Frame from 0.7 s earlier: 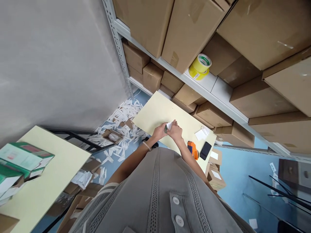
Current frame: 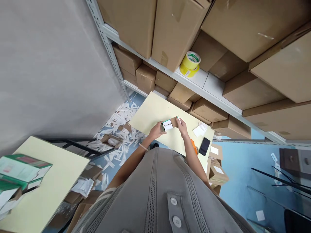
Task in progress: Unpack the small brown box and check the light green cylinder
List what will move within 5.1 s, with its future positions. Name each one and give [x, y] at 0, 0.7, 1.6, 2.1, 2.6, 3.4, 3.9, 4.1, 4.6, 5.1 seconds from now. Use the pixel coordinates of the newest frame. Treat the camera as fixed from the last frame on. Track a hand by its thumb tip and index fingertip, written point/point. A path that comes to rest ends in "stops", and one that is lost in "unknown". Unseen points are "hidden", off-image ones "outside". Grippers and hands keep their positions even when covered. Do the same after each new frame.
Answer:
small green and pink carton with brown interior: [167, 126] [168, 127] [169, 127] [166, 126] [166, 123] [170, 114] [185, 126] stops
light green cylindrical bottle: hidden hidden [168, 127] [168, 124] [168, 121] [191, 111] [215, 107] [228, 98] [215, 99] [207, 96]
left hand: [166, 132]/[164, 121] [165, 120]/[167, 118] [169, 131]/[167, 119] [167, 131]/[167, 119] [166, 126]/[166, 117] [172, 120]/[169, 103] [198, 112]/[204, 96] [210, 92]/[207, 83] [210, 110]/[212, 86] [207, 111]/[203, 98]
right hand: [177, 119]/[174, 120] [172, 130]/[170, 123] [172, 130]/[170, 124] [166, 130]/[167, 121] [167, 124]/[170, 117] [209, 113]/[206, 112] [236, 112]/[225, 107] [250, 114]/[256, 100] [224, 107]/[218, 107] [216, 104]/[203, 104]

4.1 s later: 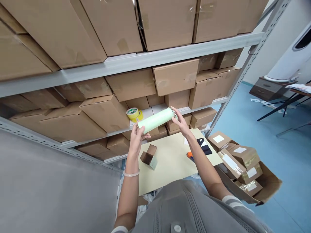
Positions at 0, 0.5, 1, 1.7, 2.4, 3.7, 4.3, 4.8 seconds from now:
small green and pink carton with brown interior: [150, 159] [150, 159] [150, 159] [150, 159] [150, 159] [150, 159] [150, 159] [141, 163]
light green cylindrical bottle: [156, 120] [158, 121] [150, 126] [157, 128] [152, 133] [147, 142] [143, 142] [140, 156]
left hand: [145, 126]/[143, 121] [157, 133]/[147, 119] [158, 134]/[150, 128] [153, 136]/[134, 127] [156, 143]/[147, 135] [144, 153]/[135, 144] [141, 158]/[134, 155] [154, 160]/[143, 154]
right hand: [173, 117]/[171, 107] [169, 120]/[166, 122] [161, 124]/[156, 130] [169, 125]/[168, 124] [163, 123]/[160, 123] [157, 134]/[156, 130] [151, 134]/[152, 127] [143, 153]/[137, 150]

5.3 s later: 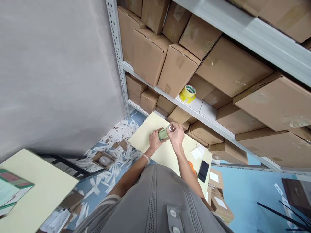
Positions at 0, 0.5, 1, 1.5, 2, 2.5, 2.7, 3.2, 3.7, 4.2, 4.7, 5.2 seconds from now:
small green and pink carton with brown interior: [161, 137] [161, 136] [160, 134] [165, 136] [164, 136] [163, 136] [162, 136] [162, 136] [161, 137] [162, 138] [162, 136] [159, 122]
left hand: [165, 140]/[160, 130] [163, 139]/[159, 131] [159, 137]/[156, 131] [166, 141]/[162, 132] [163, 140]/[164, 134] [161, 140]/[161, 132] [161, 141]/[160, 133] [162, 140]/[160, 134] [162, 142]/[159, 134] [163, 142]/[161, 134] [162, 138]/[158, 133] [156, 121]/[156, 123]
right hand: [169, 129]/[170, 123] [164, 130]/[165, 126] [161, 136]/[160, 130] [168, 135]/[167, 134] [164, 135]/[165, 128] [161, 137]/[161, 130] [161, 137]/[162, 130] [161, 137]/[161, 130] [162, 135]/[161, 130] [163, 135]/[162, 130] unknown

